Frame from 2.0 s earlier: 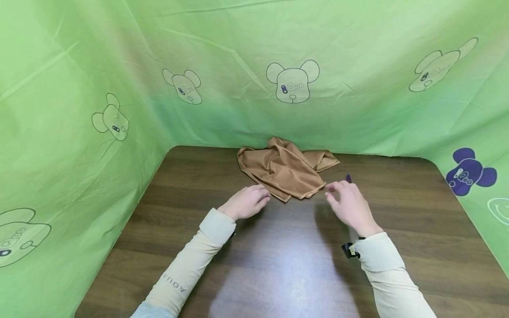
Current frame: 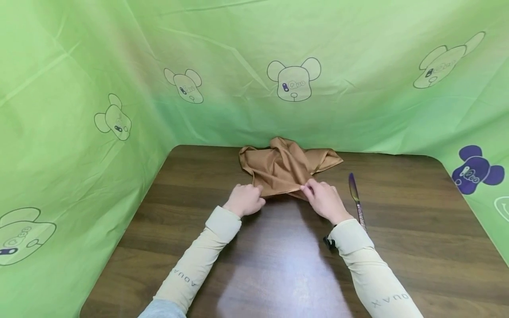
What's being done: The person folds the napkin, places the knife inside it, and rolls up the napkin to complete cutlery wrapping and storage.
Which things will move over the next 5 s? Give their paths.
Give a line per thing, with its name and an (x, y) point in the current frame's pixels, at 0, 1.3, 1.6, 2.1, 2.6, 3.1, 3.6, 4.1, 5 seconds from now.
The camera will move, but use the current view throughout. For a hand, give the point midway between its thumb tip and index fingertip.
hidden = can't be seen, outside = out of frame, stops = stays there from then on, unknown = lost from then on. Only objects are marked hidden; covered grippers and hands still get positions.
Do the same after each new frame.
brown satin napkin: (286, 168) (282, 191) (281, 194) (283, 203) (283, 208) (283, 218) (283, 225) (282, 231) (281, 233)
left hand: (264, 199) (260, 208) (256, 211) (254, 198) (266, 178) (265, 195) (264, 192) (262, 199) (266, 199)
right hand: (308, 191) (314, 193) (324, 193) (333, 187) (320, 192) (319, 200) (318, 194) (320, 206) (327, 205)

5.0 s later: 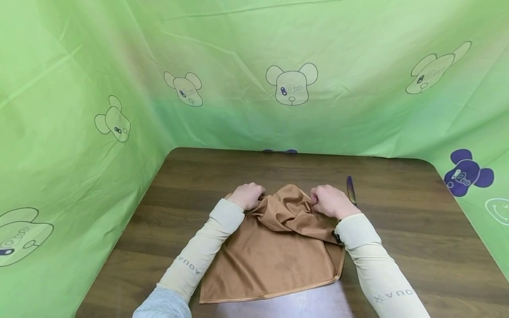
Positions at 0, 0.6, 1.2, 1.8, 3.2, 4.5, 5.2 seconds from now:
brown satin napkin: (279, 234) (278, 220) (279, 221) (279, 221) (278, 217) (281, 218) (284, 222)
left hand: (264, 201) (251, 177) (262, 200) (257, 196) (244, 228) (238, 231) (238, 232)
right hand: (324, 206) (328, 191) (321, 208) (325, 210) (341, 231) (357, 225) (350, 255)

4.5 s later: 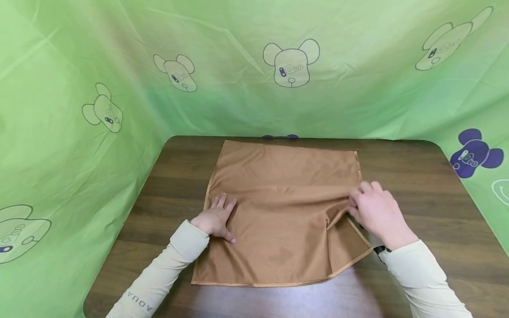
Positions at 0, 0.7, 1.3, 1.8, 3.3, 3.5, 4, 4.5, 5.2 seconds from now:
left hand: (239, 221) (238, 222) (236, 225) (232, 227) (223, 240) (221, 239) (219, 238) (219, 238) (194, 233)
right hand: (360, 213) (352, 243) (346, 215) (333, 209) (338, 244) (336, 245) (335, 246) (333, 246) (316, 206)

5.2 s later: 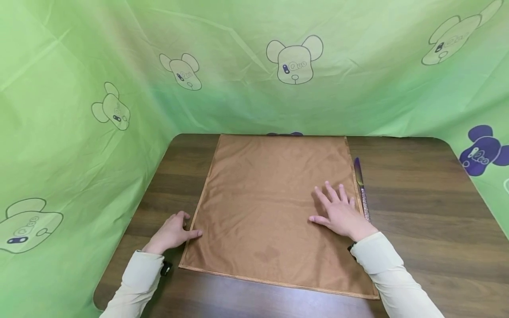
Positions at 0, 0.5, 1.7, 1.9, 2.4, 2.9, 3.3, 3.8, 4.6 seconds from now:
left hand: (199, 229) (194, 255) (196, 236) (199, 239) (193, 238) (179, 238) (180, 236) (183, 233) (191, 218)

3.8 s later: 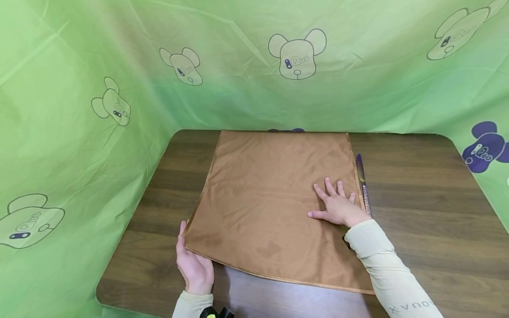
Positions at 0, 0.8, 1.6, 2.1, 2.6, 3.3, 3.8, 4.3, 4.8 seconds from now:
brown satin napkin: (282, 200) (281, 199) (282, 199) (283, 198) (284, 198) (285, 198) (279, 202) (281, 210) (283, 220)
left hand: (184, 230) (192, 215) (208, 198) (222, 186) (237, 173) (256, 157) (266, 154) unknown

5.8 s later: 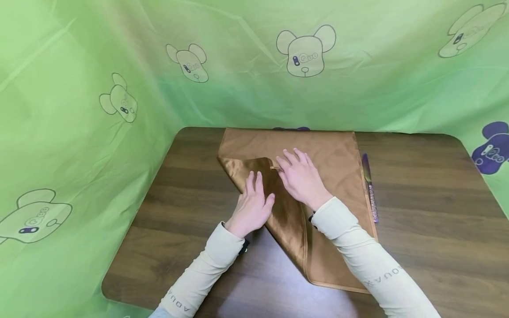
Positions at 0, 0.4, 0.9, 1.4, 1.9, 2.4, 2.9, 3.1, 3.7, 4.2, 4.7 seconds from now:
brown satin napkin: (289, 201) (289, 199) (292, 196) (298, 194) (303, 191) (306, 189) (309, 186) (310, 185) (314, 182) (317, 179) (319, 177)
left hand: (272, 183) (272, 200) (273, 201) (279, 200) unknown
right hand: (284, 164) (288, 162) (298, 157) (308, 151) (314, 144) (318, 139) unknown

